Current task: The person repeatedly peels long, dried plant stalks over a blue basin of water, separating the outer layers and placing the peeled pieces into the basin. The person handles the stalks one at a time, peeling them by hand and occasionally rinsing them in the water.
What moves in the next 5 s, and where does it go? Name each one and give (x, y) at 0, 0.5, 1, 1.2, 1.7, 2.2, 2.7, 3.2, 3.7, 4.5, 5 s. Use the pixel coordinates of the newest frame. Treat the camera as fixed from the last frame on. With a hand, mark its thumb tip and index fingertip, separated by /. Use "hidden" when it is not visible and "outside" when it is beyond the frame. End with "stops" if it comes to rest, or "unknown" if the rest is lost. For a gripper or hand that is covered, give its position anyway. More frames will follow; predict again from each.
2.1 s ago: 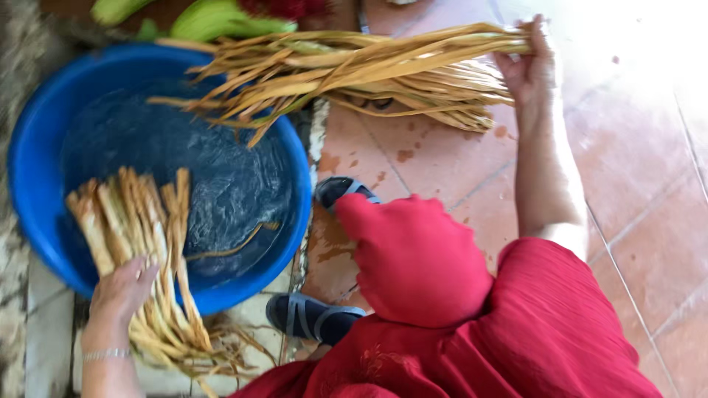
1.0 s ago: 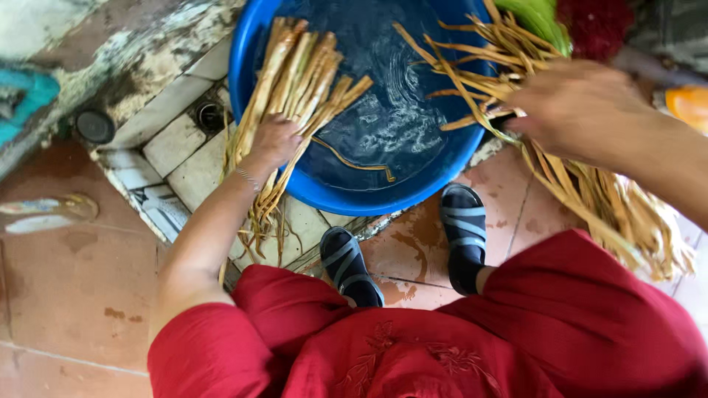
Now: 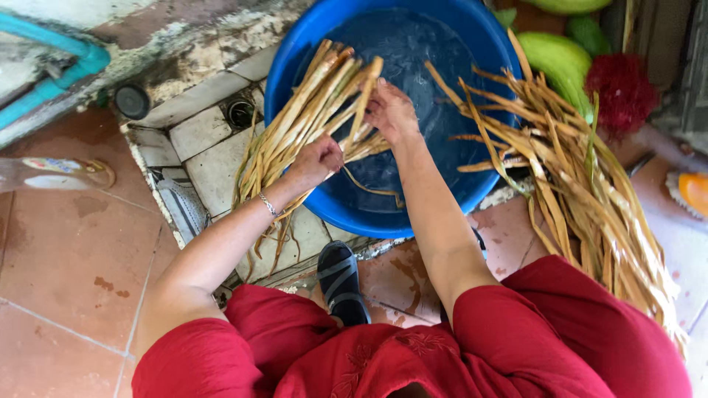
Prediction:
small bunch of stalk strips: (362, 105) (337, 94) (344, 124) (344, 125) (376, 96) (401, 99) (426, 112) (385, 179) (377, 160) (374, 126) (391, 84)
left hand: (341, 156)/(340, 157) (349, 64)/(357, 68) (359, 69)/(366, 92) (360, 69)/(367, 95) (368, 110)/(375, 130) (381, 125)/(386, 147) (354, 179)/(358, 197) (311, 208)/(309, 208) (324, 159)/(325, 154) (393, 44)/(396, 79) (399, 76)/(401, 100)
right hand: (380, 73)/(368, 73) (366, 53)/(350, 42) (363, 50)/(342, 60) (365, 44)/(350, 55) (419, 17)/(403, 17) outside (553, 0)/outside (404, 93)/(403, 101) (383, 77)/(387, 77) (418, 9)/(396, 22) outside

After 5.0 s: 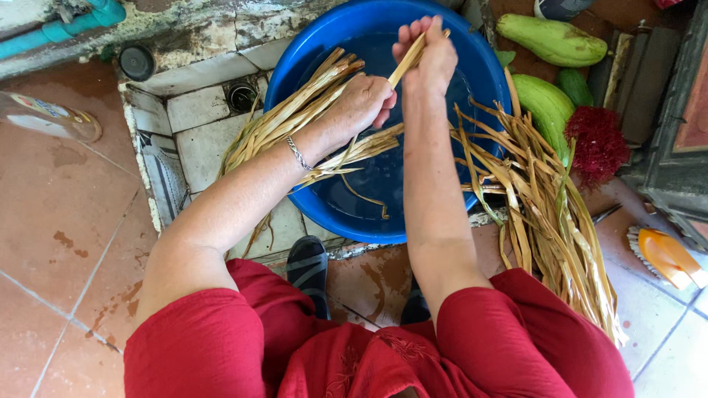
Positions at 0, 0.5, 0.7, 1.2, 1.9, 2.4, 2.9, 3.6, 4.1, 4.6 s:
small bunch of stalk strips: (382, 94) (417, 104) (415, 108) (410, 123) (347, 156) (373, 149) (367, 107) (379, 106) (418, 75) (369, 55)
left hand: (389, 87)/(388, 110) (379, 127)/(377, 154) (365, 145)/(362, 169) (318, 174)/(310, 195) (258, 189)/(256, 194) (270, 168)/(262, 154) (363, 59)/(359, 73) (410, 41)/(413, 65) (418, 74)/(418, 100) (350, 73)/(349, 91)
right hand: (444, 3)/(428, 11) (527, 1)/(509, 5) (539, 14)/(520, 26) (546, 41)/(534, 35) (402, 99)/(409, 109) (372, 92)/(370, 98) (372, 36)/(366, 38) outside outside (384, 24)/(391, 14)

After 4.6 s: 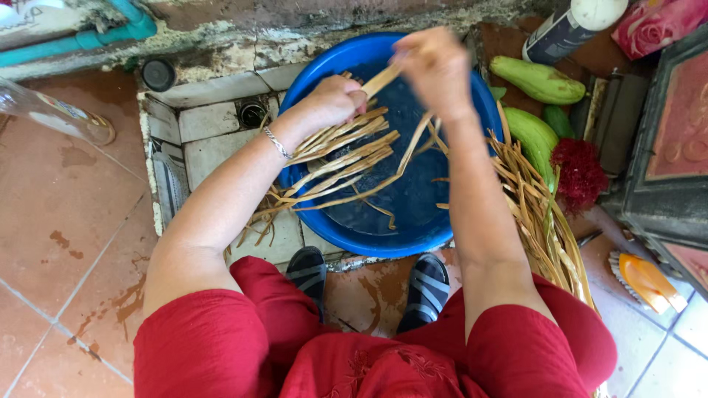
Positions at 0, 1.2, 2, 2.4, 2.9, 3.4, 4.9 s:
small bunch of stalk strips: (382, 83) (338, 67) (349, 77) (352, 82) (334, 27) (390, 94) (408, 171)
left hand: (362, 97)/(360, 113) (319, 69)/(314, 76) (341, 82)/(349, 61) (352, 89)/(350, 68) (307, 42)/(311, 37) (345, 118)/(349, 106) (350, 137)/(353, 130)
right hand: (398, 57)/(405, 50) (360, 77)/(359, 69) (366, 67)/(366, 66) (364, 70)/(359, 70) (390, 43)/(404, 17) (441, 43)/(424, 35) (409, 104)/(405, 112)

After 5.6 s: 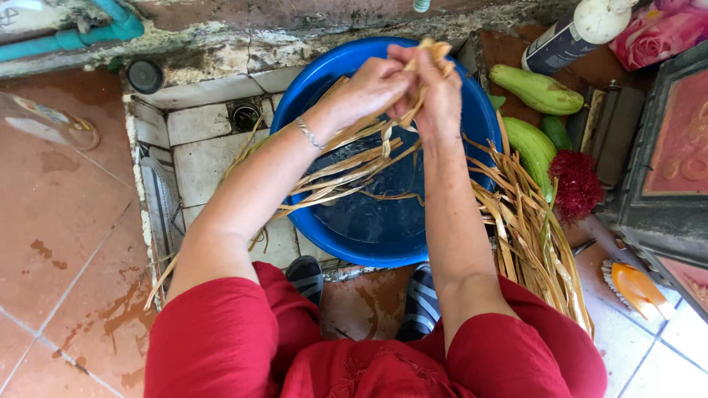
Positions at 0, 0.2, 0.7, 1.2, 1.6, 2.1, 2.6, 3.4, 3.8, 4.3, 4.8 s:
small bunch of stalk strips: (393, 124) (403, 123) (423, 118) (435, 143) (452, 157) (405, 173) (384, 206) (377, 146) (368, 154) (374, 147) (394, 135)
left hand: (412, 76)/(414, 92) (427, 96)/(421, 120) (415, 132)/(413, 153) (391, 176)/(386, 201) (336, 208)/(330, 228) (316, 198)/(310, 194) (336, 202)/(329, 201) (379, 82)/(379, 88) (391, 95)/(390, 116) (393, 123)/(394, 139) (392, 147)/(395, 161)
right hand: (425, 50)/(402, 52) (468, 40)/(450, 49) (489, 47)/(477, 53) (553, 73)/(536, 71) (606, 104)/(582, 94) (435, 94)/(430, 103) (389, 150)/(394, 154) (395, 68)/(382, 61) (408, 63)/(397, 69) (427, 61)/(414, 67) (446, 73)/(432, 76)

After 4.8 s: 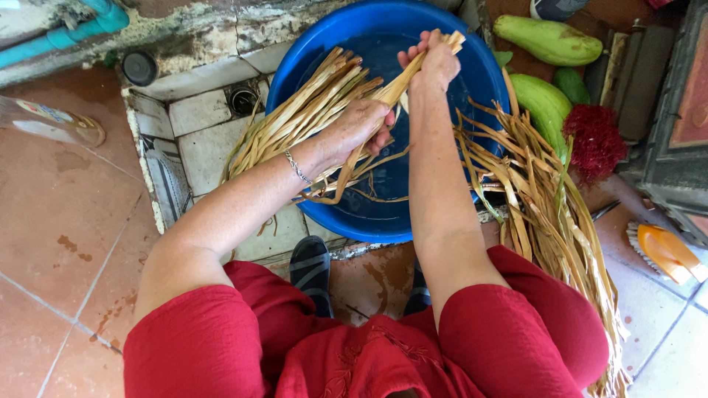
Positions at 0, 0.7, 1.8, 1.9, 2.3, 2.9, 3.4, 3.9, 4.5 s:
small bunch of stalk strips: (387, 97) (415, 118) (407, 177) (403, 175) (384, 162) (382, 140) (370, 116) (377, 117) (404, 89)
left hand: (385, 110)/(389, 125) (362, 158)/(361, 178) (306, 211)/(295, 207) (321, 183)/(312, 186) (365, 160)/(357, 160) (364, 97)/(362, 96) (373, 69)/(377, 76) (402, 36)/(402, 60) (411, 86)/(410, 106)
right hand: (440, 22)/(425, 27) (527, 42)/(507, 40) (398, 116)/(408, 125) (384, 137)/(393, 133) (389, 99)/(393, 104) (387, 65)/(389, 67) (382, 33)/(386, 29) (412, 6)/(391, 18) outside

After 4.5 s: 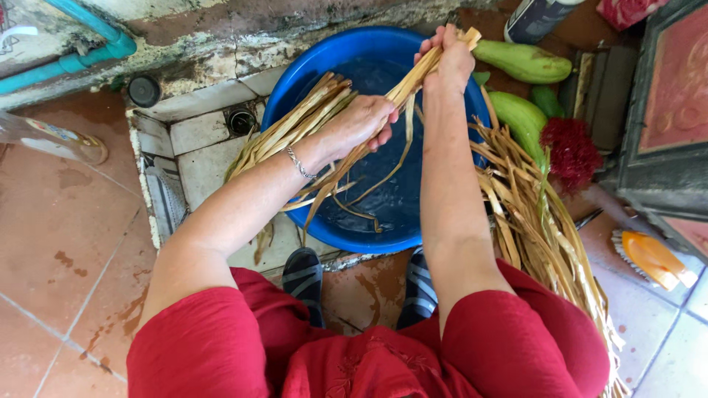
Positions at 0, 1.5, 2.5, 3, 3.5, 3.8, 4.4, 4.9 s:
small bunch of stalk strips: (387, 105) (374, 147) (369, 128) (366, 126) (396, 102) (401, 100) (419, 116) (426, 131)
left hand: (393, 101)/(392, 120) (308, 132)/(303, 134) (344, 113)/(344, 113) (371, 52)/(374, 70) (388, 92)/(389, 115) (377, 119)/(378, 139) (362, 152)/(359, 171) (317, 192)/(313, 211)
right hand: (452, 13)/(438, 20) (398, 67)/(410, 61) (389, 41)/(385, 48) (379, 42)/(370, 43) (462, 21)/(451, 28) (476, 29)/(463, 38) (523, 51)/(512, 49) (550, 68)/(542, 67)

